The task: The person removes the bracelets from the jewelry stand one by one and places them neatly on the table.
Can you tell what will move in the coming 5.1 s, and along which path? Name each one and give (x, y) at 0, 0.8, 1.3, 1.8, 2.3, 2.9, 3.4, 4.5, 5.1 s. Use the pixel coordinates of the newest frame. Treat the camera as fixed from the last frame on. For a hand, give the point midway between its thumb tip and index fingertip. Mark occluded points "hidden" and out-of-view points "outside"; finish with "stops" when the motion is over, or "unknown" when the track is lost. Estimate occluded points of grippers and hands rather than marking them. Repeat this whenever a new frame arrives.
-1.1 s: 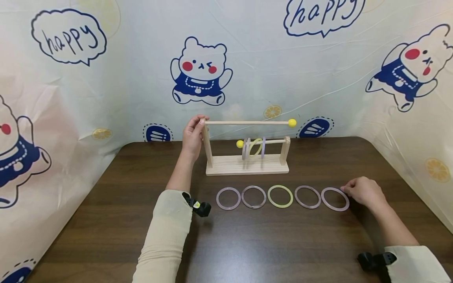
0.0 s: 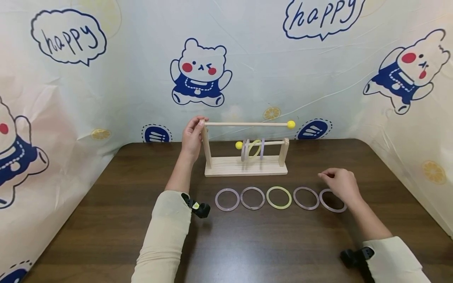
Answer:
right hand: (315, 176) (282, 167) (273, 164) (263, 165) (252, 165) (237, 164) (233, 160) (238, 154) (238, 153)

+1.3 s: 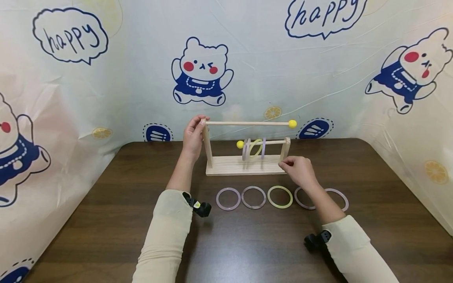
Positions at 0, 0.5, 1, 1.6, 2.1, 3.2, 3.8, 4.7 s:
translucent smoky mauve bangle: (244, 150) (244, 150) (244, 150) (244, 150) (244, 150) (246, 150) (243, 150) (234, 152)
right hand: (274, 164) (265, 164) (253, 164) (238, 163) (234, 159) (239, 154) stops

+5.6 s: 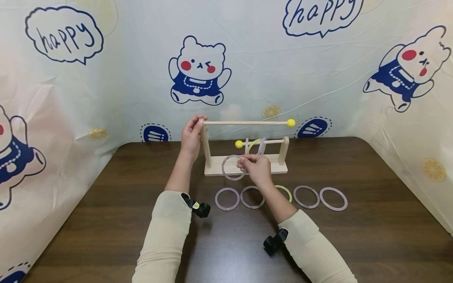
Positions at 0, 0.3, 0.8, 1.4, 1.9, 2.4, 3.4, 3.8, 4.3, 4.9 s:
translucent smoky mauve bangle: (234, 167) (233, 170) (231, 173) (228, 182) (227, 190) (227, 197) (228, 222) (228, 228) stops
right hand: (234, 158) (232, 161) (231, 163) (226, 172) (224, 178) (221, 185) (220, 210) (218, 216) stops

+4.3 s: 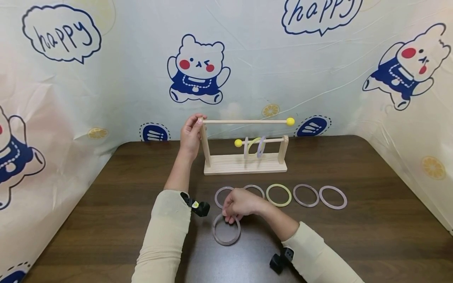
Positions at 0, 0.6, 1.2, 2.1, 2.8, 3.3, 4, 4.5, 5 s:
right hand: (218, 216) (219, 217) (220, 216) (220, 211) (221, 182) (234, 153) (235, 151) (231, 153) (237, 152)

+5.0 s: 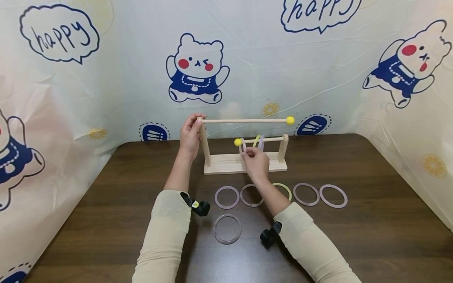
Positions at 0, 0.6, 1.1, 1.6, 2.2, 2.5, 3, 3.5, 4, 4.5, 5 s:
milky lavender bangle: (243, 150) (244, 151) (243, 151) (239, 152) (239, 154) (237, 156) (237, 164) (237, 174) (238, 179) (239, 186) (242, 195)
right hand: (236, 152) (239, 149) (239, 149) (238, 149) (240, 149) (240, 152) (238, 158) (238, 167) (239, 172) (240, 178) (242, 187)

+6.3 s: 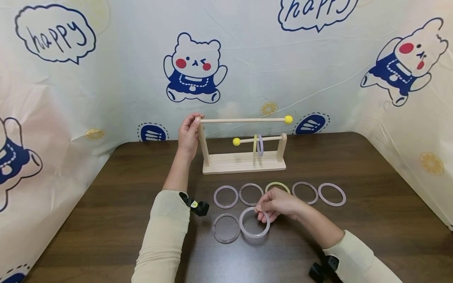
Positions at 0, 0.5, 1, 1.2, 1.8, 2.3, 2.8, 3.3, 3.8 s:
milky lavender bangle: (255, 222) (259, 230) (261, 230) (261, 229) (259, 225) stops
right hand: (250, 213) (254, 219) (256, 220) (256, 219) (255, 215) (258, 215) stops

